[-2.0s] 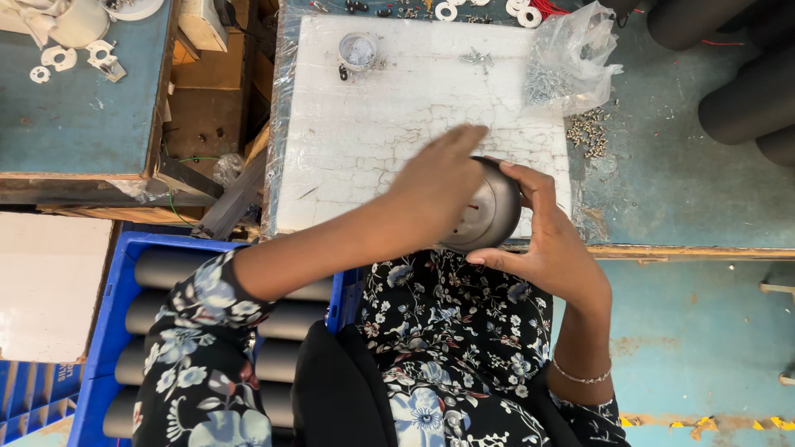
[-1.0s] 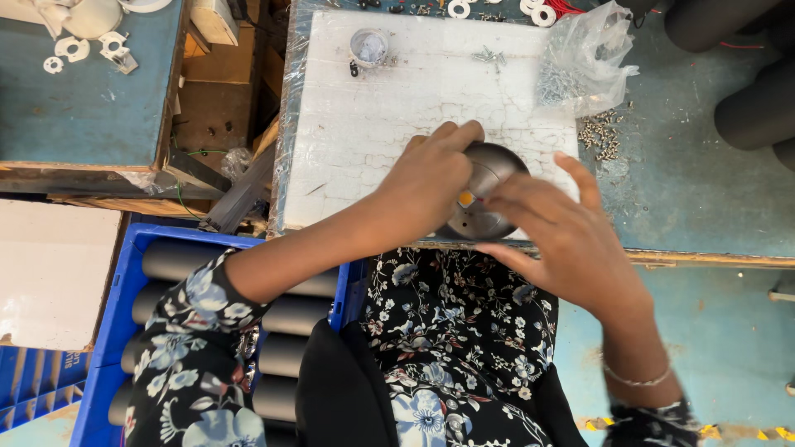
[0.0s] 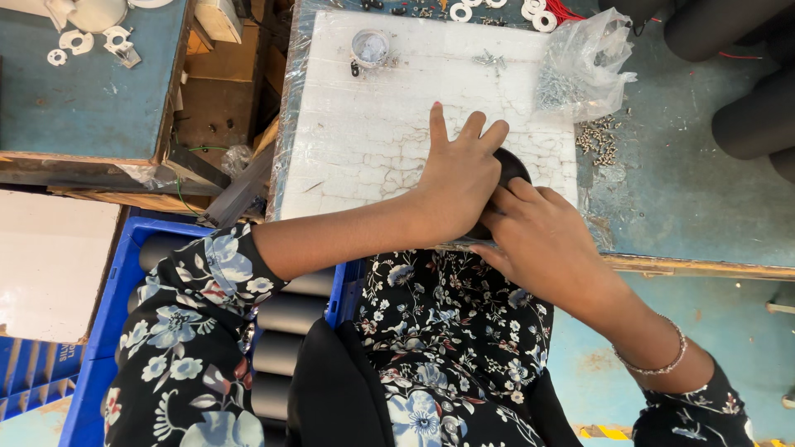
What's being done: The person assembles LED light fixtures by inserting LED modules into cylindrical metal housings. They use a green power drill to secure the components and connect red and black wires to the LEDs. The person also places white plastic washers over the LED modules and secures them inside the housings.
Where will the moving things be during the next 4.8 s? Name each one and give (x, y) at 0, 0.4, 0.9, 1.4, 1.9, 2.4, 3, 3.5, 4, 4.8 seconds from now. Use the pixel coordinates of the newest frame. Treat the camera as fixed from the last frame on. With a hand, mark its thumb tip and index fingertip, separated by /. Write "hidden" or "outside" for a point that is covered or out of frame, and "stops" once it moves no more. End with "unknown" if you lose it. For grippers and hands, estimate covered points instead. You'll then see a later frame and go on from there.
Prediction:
dark cylindrical metal housing: (496, 192) (480, 195) (487, 191) (482, 185) (477, 184) (481, 197) (474, 218) (485, 214) (494, 236) (497, 243)
white plastic washer: hidden hidden hidden hidden (533, 143) (553, 140) (467, 218) (465, 219) hidden hidden
yellow LED module: hidden hidden (467, 201) (462, 193) (461, 191) (463, 202) (464, 219) (465, 219) hidden hidden
left hand: (472, 192)/(470, 180) (469, 202)/(476, 179) (486, 250)/(456, 137) (479, 243)/(456, 134) (480, 238)/(452, 132) (485, 250)/(455, 145) (484, 272)/(464, 167) (486, 271)/(455, 167) (464, 228)/(487, 211) (471, 223)/(478, 214)
right hand: (476, 256)/(487, 226) (491, 254)/(482, 211) (570, 79)/(582, 87) (534, 28)/(549, 23) (530, 144)/(536, 137) (536, 157)/(553, 124) (477, 237)/(464, 209) (529, 239)/(552, 168) (467, 275)/(480, 234) (470, 276)/(485, 235)

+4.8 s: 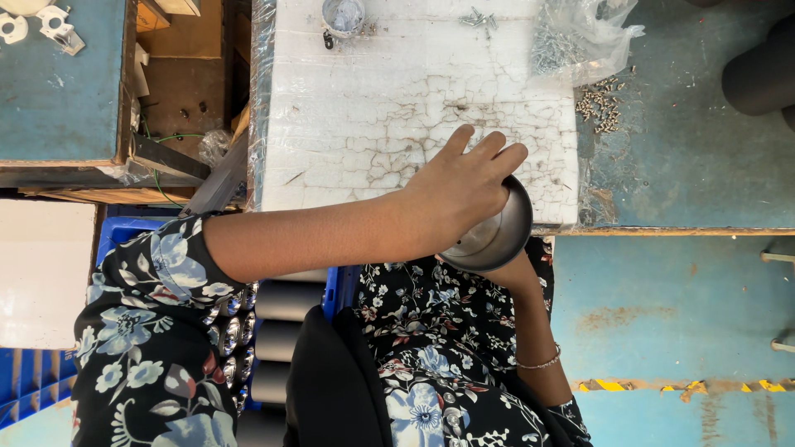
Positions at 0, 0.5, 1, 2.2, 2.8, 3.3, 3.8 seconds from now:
dark cylindrical metal housing: (489, 226) (490, 225) (490, 229) (484, 196) (480, 188) (484, 191) (490, 198)
left hand: (461, 213)/(468, 204) (458, 212)/(464, 203) (473, 209)/(472, 202) (468, 199)/(466, 174) (462, 184)/(465, 170) (467, 188)/(468, 174) (472, 190)/(474, 180)
right hand: (462, 261)/(476, 217) (466, 260)/(477, 221) (460, 263)/(477, 217) (500, 64)/(496, 52) (631, 105)/(633, 101) (636, 96)/(639, 99) outside

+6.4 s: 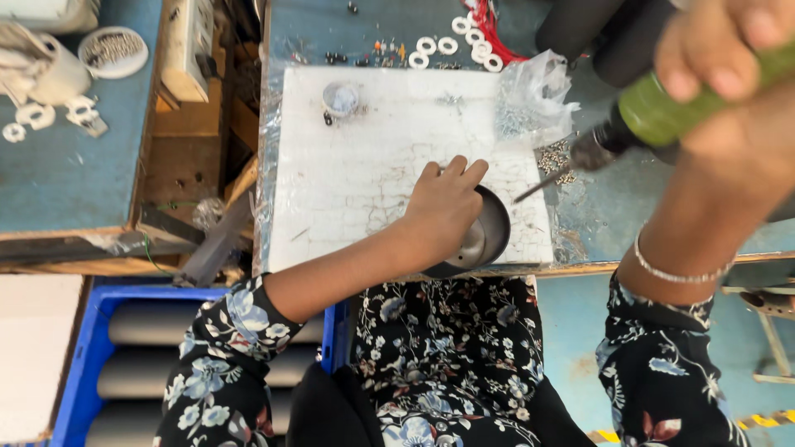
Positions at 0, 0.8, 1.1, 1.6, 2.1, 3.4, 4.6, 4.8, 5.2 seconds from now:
green power drill: (689, 97) (588, 137) (564, 130) (554, 118) (661, 117) (678, 71) (675, 47) (646, 34) (544, 117)
left hand: (450, 236)/(453, 219) (456, 235)/(454, 217) (456, 239)/(455, 218) (463, 222)/(468, 209) (455, 228)/(446, 209) (453, 134)/(459, 129) (482, 147)/(489, 143) (493, 157)/(501, 146) (493, 172)/(500, 163)
right hand: outside (685, 184)/(595, 114) (646, 165)/(574, 110) (618, 142)/(541, 115) outside/(680, 72) (714, 68)/(656, 63) (771, 28)/(665, 19) (750, 20)/(640, 11) outside/(494, 5)

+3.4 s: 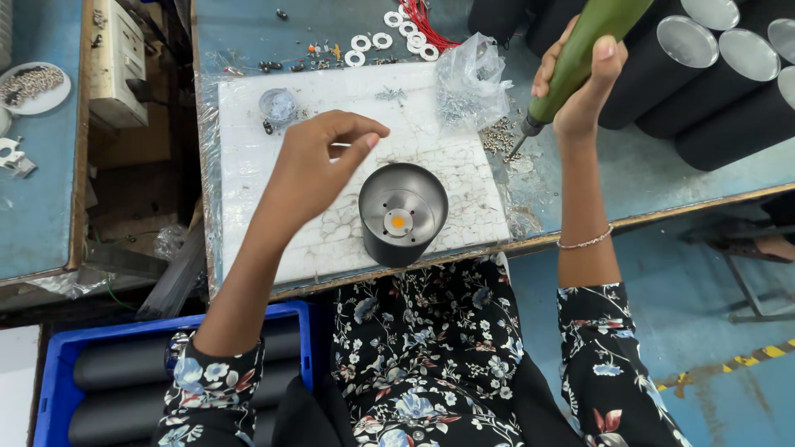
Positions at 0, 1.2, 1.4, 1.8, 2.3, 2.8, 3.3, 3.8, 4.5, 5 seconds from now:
green power drill: (581, 52) (568, 30) (538, 21) (473, 110) (492, 16) outside outside (510, 15) (507, 24) (547, 17)
left hand: (374, 140)/(381, 134) (422, 146)/(430, 141) (434, 155)/(444, 142) (439, 169)/(445, 159) (408, 147)/(405, 144) (425, 145)/(425, 135) (428, 142)/(417, 116) (432, 146)/(422, 117) (434, 152)/(430, 110) (388, 268)/(307, 201)
right hand: (612, 45)/(565, 46) (646, 3)/(557, 3) outside outside/(404, 5) outside outside outside outside outside outside/(535, 1)

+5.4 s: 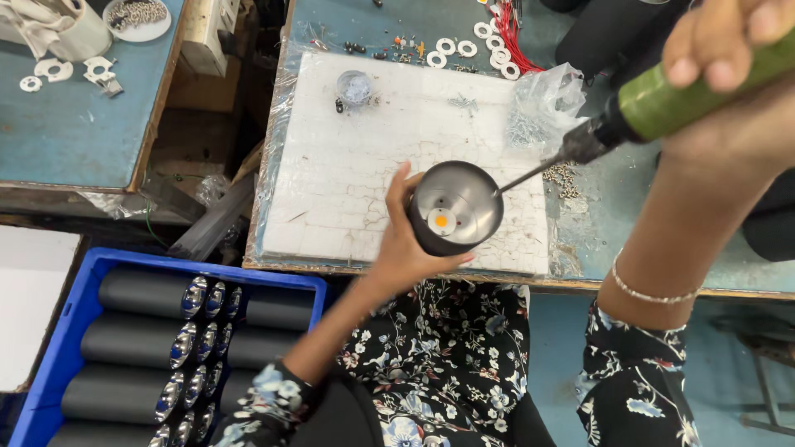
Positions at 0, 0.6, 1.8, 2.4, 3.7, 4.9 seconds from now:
dark cylindrical metal housing: (456, 207) (457, 220) (457, 228) (461, 228) (459, 234) (446, 230)
green power drill: (689, 89) (626, 84) (620, 104) (601, 106) (584, 100) (584, 93)
left hand: (471, 260)/(401, 165) (467, 270)/(425, 170) (437, 220)/(438, 203) (454, 229)/(448, 204) (447, 217)/(451, 216) (443, 230)/(450, 215)
right hand: outside/(700, 52) (772, 96)/(621, 72) (762, 121)/(615, 106) (728, 127)/(596, 109) (716, 108)/(570, 109) (688, 109)/(557, 111)

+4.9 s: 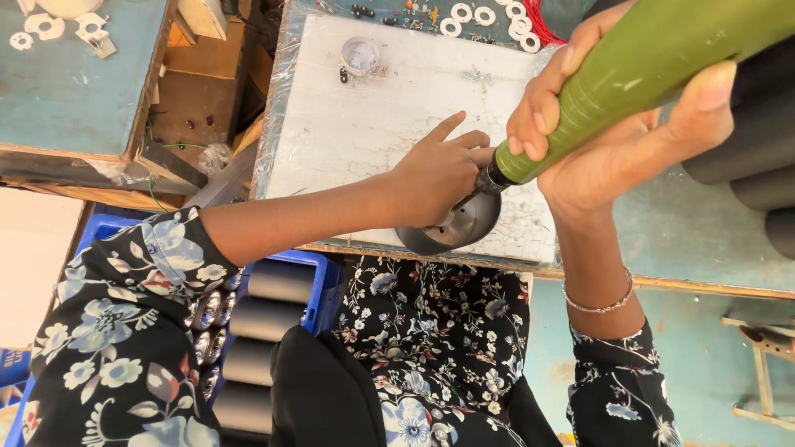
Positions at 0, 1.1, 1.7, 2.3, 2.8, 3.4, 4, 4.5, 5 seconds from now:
white plastic washer: hidden hidden (440, 221) (436, 225) (433, 224) (430, 228) stops
green power drill: (621, 75) (610, 83) (625, 75) (617, 101) (593, 103) (600, 105) (572, 98) (565, 104) (558, 115)
yellow LED module: hidden hidden (440, 220) (436, 225) (433, 224) (430, 228) stops
left hand: (449, 215)/(457, 199) (451, 223)/(453, 203) (442, 206)/(456, 209) (445, 179)/(460, 152) (439, 180)/(455, 154) (423, 199)/(442, 164) (437, 197)/(442, 173) (429, 199)/(440, 173) (428, 190)/(442, 170)
right hand: (745, 99)/(586, 93) (731, 113)/(564, 97) outside/(600, 80) (735, 144)/(581, 110) (673, 138)/(569, 106) (505, 117)/(541, 99) (481, 112)/(504, 101) (476, 121)/(506, 108) (451, 129)/(476, 116)

